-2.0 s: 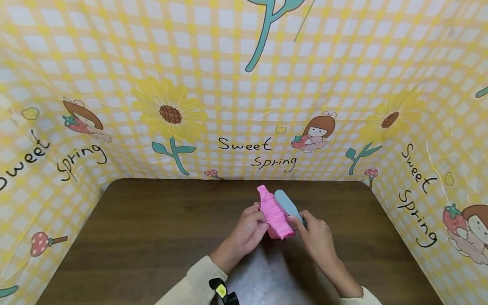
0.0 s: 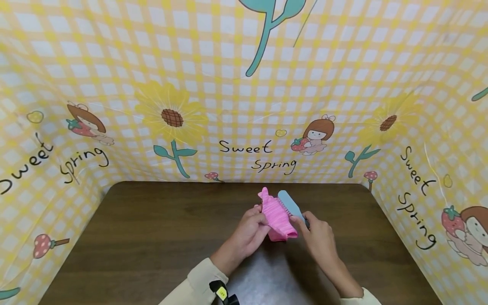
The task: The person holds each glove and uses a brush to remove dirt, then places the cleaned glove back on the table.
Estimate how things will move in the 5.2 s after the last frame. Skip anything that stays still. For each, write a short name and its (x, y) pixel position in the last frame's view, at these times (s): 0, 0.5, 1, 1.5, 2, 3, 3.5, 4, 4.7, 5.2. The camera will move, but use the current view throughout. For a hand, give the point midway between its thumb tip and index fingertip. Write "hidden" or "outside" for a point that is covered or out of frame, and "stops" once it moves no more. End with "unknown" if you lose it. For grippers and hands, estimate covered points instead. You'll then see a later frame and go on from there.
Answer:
light blue brush: (293, 208) (298, 208) (280, 215) (288, 210) (294, 208) (286, 210) (290, 209) (299, 205) (286, 209) (298, 206)
right hand: (286, 218) (291, 216) (276, 225) (281, 220) (288, 218) (280, 220) (283, 218) (291, 215) (281, 219) (291, 217)

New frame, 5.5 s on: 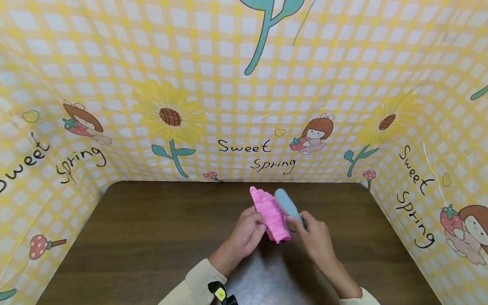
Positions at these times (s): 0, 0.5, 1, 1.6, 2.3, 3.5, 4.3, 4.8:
light blue brush: (290, 208) (278, 214) (286, 209) (291, 208) (294, 200) (276, 199) (297, 191) (303, 192)
left hand: (259, 209) (259, 208) (261, 210) (261, 211) (261, 207) (263, 208) (247, 211) (265, 216)
right hand: (283, 219) (275, 223) (280, 218) (285, 218) (278, 219) (269, 220) (278, 214) (277, 213)

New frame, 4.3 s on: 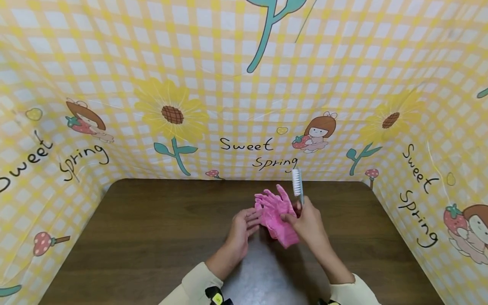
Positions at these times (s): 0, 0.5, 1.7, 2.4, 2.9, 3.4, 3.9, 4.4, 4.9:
pink knit glove: (278, 216) (278, 214) (268, 215) (267, 214) (274, 216) (283, 218) (279, 216) (275, 213) (274, 215)
light blue brush: (299, 190) (305, 191) (285, 204) (274, 214) (290, 211) (302, 211) (314, 208) (282, 212) (287, 208)
left hand: (249, 210) (267, 214) (259, 205) (259, 208) (263, 211) (271, 212) (267, 209) (266, 204) (263, 204)
right hand: (280, 213) (279, 211) (278, 220) (268, 225) (284, 222) (296, 223) (307, 217) (278, 223) (283, 219)

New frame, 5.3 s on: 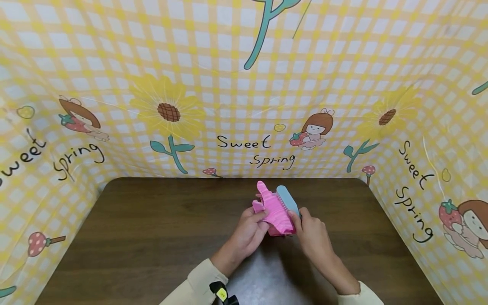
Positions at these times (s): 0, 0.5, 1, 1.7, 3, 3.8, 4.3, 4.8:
light blue brush: (290, 203) (294, 203) (279, 209) (288, 203) (280, 208) (294, 202) (297, 201) (278, 209)
right hand: (284, 216) (288, 213) (277, 218) (283, 214) (277, 218) (287, 214) (291, 212) (275, 222)

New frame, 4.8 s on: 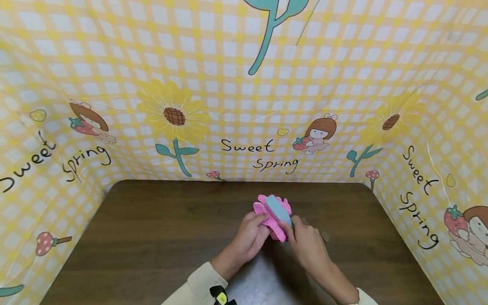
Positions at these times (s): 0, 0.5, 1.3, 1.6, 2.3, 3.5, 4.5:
pink knit glove: (272, 217) (275, 216) (273, 216) (273, 218) (273, 218) (238, 214) (234, 220)
light blue brush: (281, 213) (288, 209) (304, 205) (283, 215) (284, 210) (329, 214) (333, 218)
left hand: (263, 207) (263, 207) (260, 205) (263, 207) (262, 207) (225, 212) (207, 200)
right hand: (277, 225) (283, 219) (297, 215) (279, 225) (279, 222) (324, 219) (329, 224)

